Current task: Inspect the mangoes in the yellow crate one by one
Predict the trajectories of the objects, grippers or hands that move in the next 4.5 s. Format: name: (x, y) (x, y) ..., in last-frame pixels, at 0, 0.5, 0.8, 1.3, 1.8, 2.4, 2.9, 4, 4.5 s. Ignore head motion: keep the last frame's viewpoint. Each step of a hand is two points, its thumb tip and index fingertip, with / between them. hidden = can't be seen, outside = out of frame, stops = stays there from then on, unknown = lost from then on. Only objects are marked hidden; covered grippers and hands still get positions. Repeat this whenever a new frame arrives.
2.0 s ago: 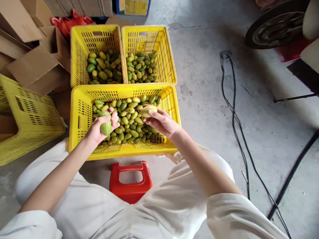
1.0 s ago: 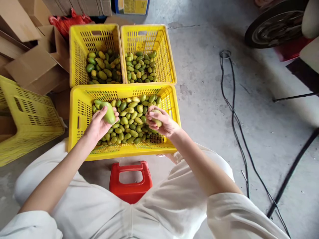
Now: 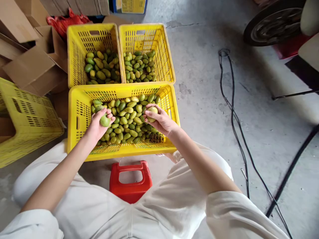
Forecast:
large green mango: (104, 119) (106, 117) (105, 120) (102, 124) (115, 119) (104, 123) (104, 118) (106, 114) (101, 119)
small yellow-green mango: (152, 114) (151, 116) (152, 118) (147, 121) (152, 118) (151, 122) (148, 119) (158, 117) (156, 120)
left hand: (111, 105)/(105, 110) (108, 99)/(103, 108) (111, 103)/(104, 110) (112, 113)/(105, 113) (117, 118)/(113, 112) (113, 109)/(108, 112) (112, 115)/(108, 108) (105, 102)/(105, 107) (106, 110)/(110, 99)
right hand: (144, 114)/(148, 107) (141, 119)/(148, 112) (140, 116)/(145, 114) (142, 114)/(141, 114) (145, 111)/(146, 111) (144, 111)/(148, 114) (142, 116)/(143, 111) (153, 107)/(155, 110) (150, 104)/(152, 109)

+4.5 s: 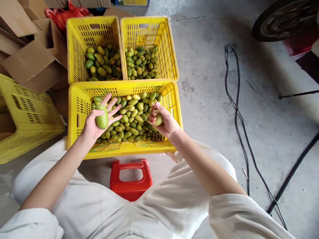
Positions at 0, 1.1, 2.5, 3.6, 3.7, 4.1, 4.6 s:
large green mango: (102, 118) (108, 117) (106, 117) (103, 115) (103, 115) (104, 117) (110, 112)
small yellow-green mango: (158, 119) (150, 110) (157, 116) (155, 113) (153, 113) (152, 116) (148, 112)
left hand: (106, 107)/(111, 96) (113, 112)/(109, 104) (109, 102)/(106, 108) (105, 108)/(104, 106) (106, 110)/(105, 107) (112, 107)/(107, 108) (107, 101)/(110, 99)
right hand: (153, 102)/(154, 107) (150, 106)/(149, 99) (149, 110)/(152, 109) (147, 108)/(146, 106) (150, 104)/(145, 105) (148, 107)/(150, 107) (148, 110)/(145, 103)

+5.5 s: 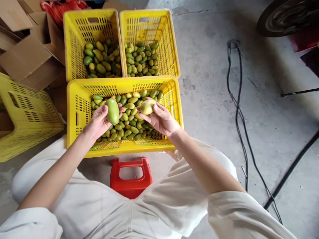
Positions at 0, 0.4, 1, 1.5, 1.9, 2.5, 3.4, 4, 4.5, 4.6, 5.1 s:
large green mango: (113, 112) (105, 115) (105, 108) (104, 115) (104, 112) (107, 106) (108, 109) (102, 111) (112, 111) (109, 110) (105, 116)
small yellow-green mango: (148, 107) (158, 112) (150, 109) (159, 113) (148, 106) (158, 109) (164, 108) (159, 114) (160, 108) (160, 114) (156, 113)
left hand: (111, 103)/(114, 101) (114, 111)/(111, 107) (101, 103)/(104, 98) (110, 113)/(109, 106) (103, 97)/(107, 100) (103, 97)/(105, 100) (105, 101)/(107, 100) (100, 97)/(107, 100) (106, 97)/(109, 100) (102, 95)/(107, 101) (112, 104)/(112, 107)
right hand: (150, 104)/(147, 100) (155, 101)/(157, 103) (160, 99)/(148, 95) (155, 100)/(154, 103) (153, 100)/(148, 96) (158, 96)/(154, 97) (160, 93)/(156, 103) (157, 96)/(155, 106) (156, 96)/(153, 101) (156, 96)/(153, 100) (151, 101)/(153, 106)

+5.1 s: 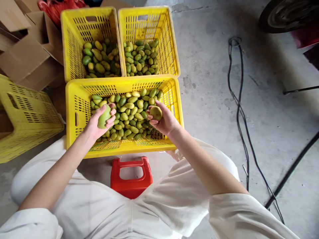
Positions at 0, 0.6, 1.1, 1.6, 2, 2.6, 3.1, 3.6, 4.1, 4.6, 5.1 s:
large green mango: (104, 117) (110, 112) (108, 113) (106, 116) (111, 111) (107, 114) (107, 114) (117, 118) (106, 112) (110, 110) (102, 110)
small yellow-green mango: (156, 113) (156, 114) (153, 113) (152, 113) (156, 110) (153, 106) (157, 112) (154, 112) (154, 111) (152, 109) (155, 108)
left hand: (111, 104)/(111, 107) (111, 106)/(112, 103) (112, 101)/(113, 106) (115, 109)/(110, 109) (106, 98)/(114, 99) (101, 97)/(106, 102) (101, 102)/(107, 104) (114, 106)/(114, 105) (104, 99)/(111, 100) (110, 102)/(109, 103) (99, 98)/(106, 99)
right hand: (151, 101)/(152, 106) (151, 105)/(154, 107) (147, 104)/(151, 107) (145, 104)/(151, 106) (155, 93)/(152, 107) (152, 96)/(151, 102) (154, 98)/(152, 100) (148, 100)/(152, 103) (151, 96)/(148, 103) (150, 100)/(146, 100) (154, 98)/(152, 102)

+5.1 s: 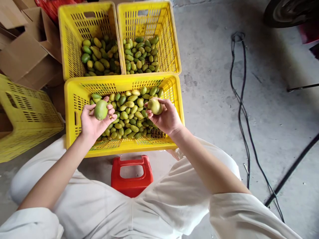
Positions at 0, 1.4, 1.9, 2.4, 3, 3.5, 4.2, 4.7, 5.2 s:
large green mango: (101, 110) (102, 109) (104, 111) (100, 115) (109, 109) (98, 111) (103, 104) (101, 118) (99, 110)
left hand: (98, 97)/(104, 98) (96, 98)/(101, 102) (92, 97)/(97, 100) (99, 106)/(101, 105) (105, 102)/(107, 102) (94, 101)/(98, 101) (92, 96)/(99, 96) (99, 101)/(101, 103) (94, 100)/(97, 94)
right hand: (154, 96)/(152, 100) (156, 94)/(155, 102) (153, 97)/(152, 98) (156, 91)/(151, 98) (159, 90)/(154, 95) stops

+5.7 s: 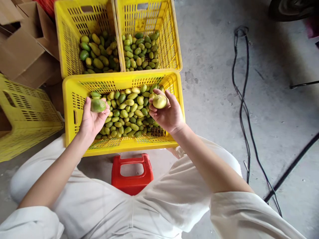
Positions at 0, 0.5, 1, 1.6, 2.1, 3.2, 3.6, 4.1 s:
large green mango: (98, 106) (94, 111) (98, 106) (97, 101) (102, 105) (98, 107) (102, 106) (95, 113)
left hand: (88, 89)/(94, 98) (92, 96)/(93, 96) (93, 96)/(96, 92) (85, 96)/(96, 92) (93, 97)/(97, 98) (91, 92)/(96, 95) (93, 98)/(97, 97) (93, 98)/(96, 99)
right hand: (162, 87)/(154, 93) (157, 91)/(152, 93) (155, 92)/(153, 94) (158, 88)/(155, 95) (154, 90)/(157, 99) (157, 90)/(154, 97) (160, 89)/(157, 95) (160, 92)/(153, 92)

